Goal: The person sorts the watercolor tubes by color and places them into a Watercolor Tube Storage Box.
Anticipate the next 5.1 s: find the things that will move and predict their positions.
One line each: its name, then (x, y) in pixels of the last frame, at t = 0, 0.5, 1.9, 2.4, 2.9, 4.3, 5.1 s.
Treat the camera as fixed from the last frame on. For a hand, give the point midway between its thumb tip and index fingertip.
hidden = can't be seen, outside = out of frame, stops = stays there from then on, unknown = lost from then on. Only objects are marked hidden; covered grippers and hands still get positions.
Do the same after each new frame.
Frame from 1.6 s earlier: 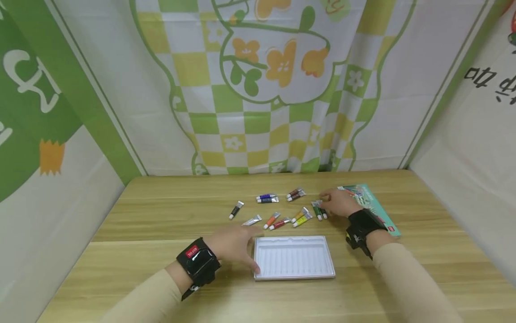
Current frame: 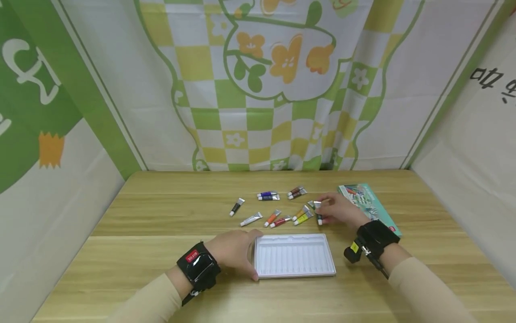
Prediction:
dark teal-green paint tube: (318, 214) (292, 234) (263, 258) stops
right hand: (307, 204) (280, 225) (255, 251) (255, 256) (254, 257) (280, 235) (308, 203)

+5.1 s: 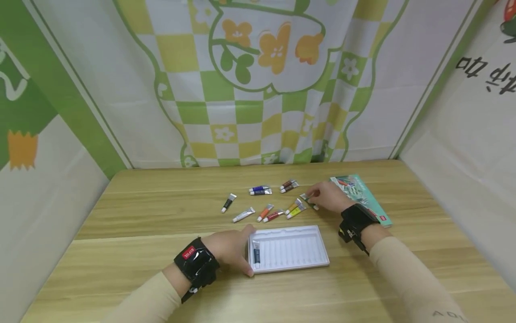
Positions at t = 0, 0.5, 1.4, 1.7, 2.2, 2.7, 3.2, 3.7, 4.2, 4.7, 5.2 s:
green paint tube: (310, 202) (311, 202) (306, 205) (302, 210) (291, 222) (280, 238) (270, 245) (265, 252) stops
right hand: (300, 197) (298, 197) (296, 198) (291, 201) (282, 213) (275, 224) (266, 229) (258, 236) (256, 243) (256, 252) (255, 254)

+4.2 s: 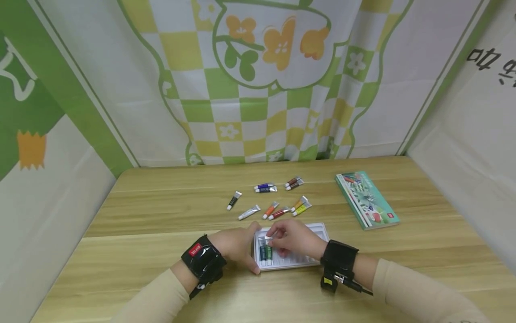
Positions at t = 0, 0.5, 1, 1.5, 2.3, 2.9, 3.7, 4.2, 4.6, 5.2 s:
reddish-brown paint tube: (292, 181) (292, 181) (292, 181) (292, 181) (293, 185) (294, 187) (290, 188) (295, 206) (286, 231) (278, 249)
right hand: (262, 241) (262, 249) (261, 251) (267, 247) (288, 175) (284, 174) (281, 179) (286, 195) (279, 217) (268, 233)

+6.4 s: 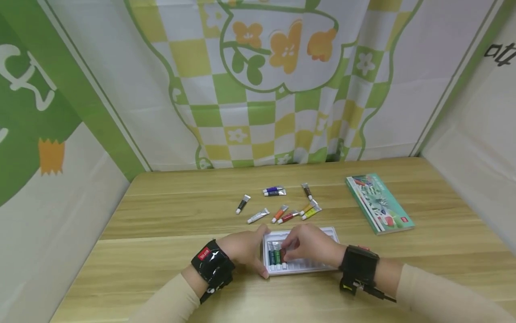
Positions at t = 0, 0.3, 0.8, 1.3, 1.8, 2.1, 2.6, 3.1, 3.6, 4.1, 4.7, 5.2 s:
dark brown paint tube: (307, 191) (307, 191) (307, 191) (307, 191) (308, 192) (308, 193) (307, 190) (304, 189) (299, 196) (295, 216) (293, 243) (290, 254)
right hand: (276, 253) (275, 254) (275, 254) (279, 246) (294, 198) (298, 188) (297, 190) (295, 188) (288, 195) (286, 208) (283, 233) (280, 241)

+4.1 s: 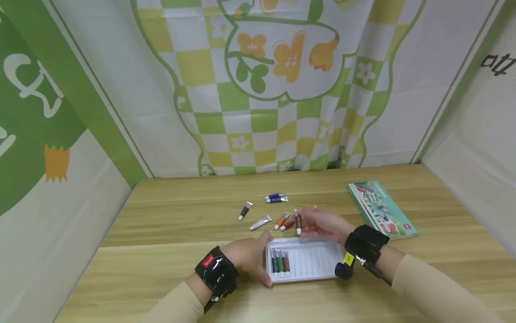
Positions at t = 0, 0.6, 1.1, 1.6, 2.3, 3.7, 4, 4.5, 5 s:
dark brown paint tube: (298, 222) (297, 249) (293, 261) stops
right hand: (288, 213) (286, 240) (283, 247) (282, 249) (284, 261) (310, 208) (303, 205) (302, 208) (303, 203)

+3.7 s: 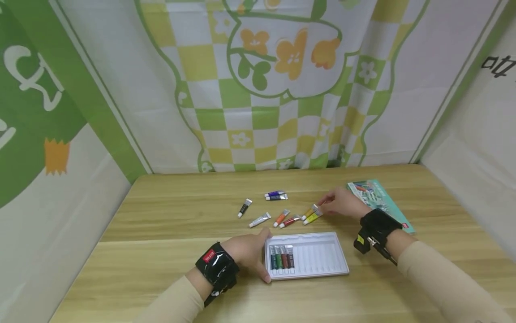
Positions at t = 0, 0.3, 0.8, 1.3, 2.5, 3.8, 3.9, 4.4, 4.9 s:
ochre paint tube: (310, 212) (310, 213) (309, 211) (307, 206) (301, 252) (296, 260) stops
right hand: (309, 206) (302, 203) (301, 206) (302, 201) (288, 234) (288, 258) stops

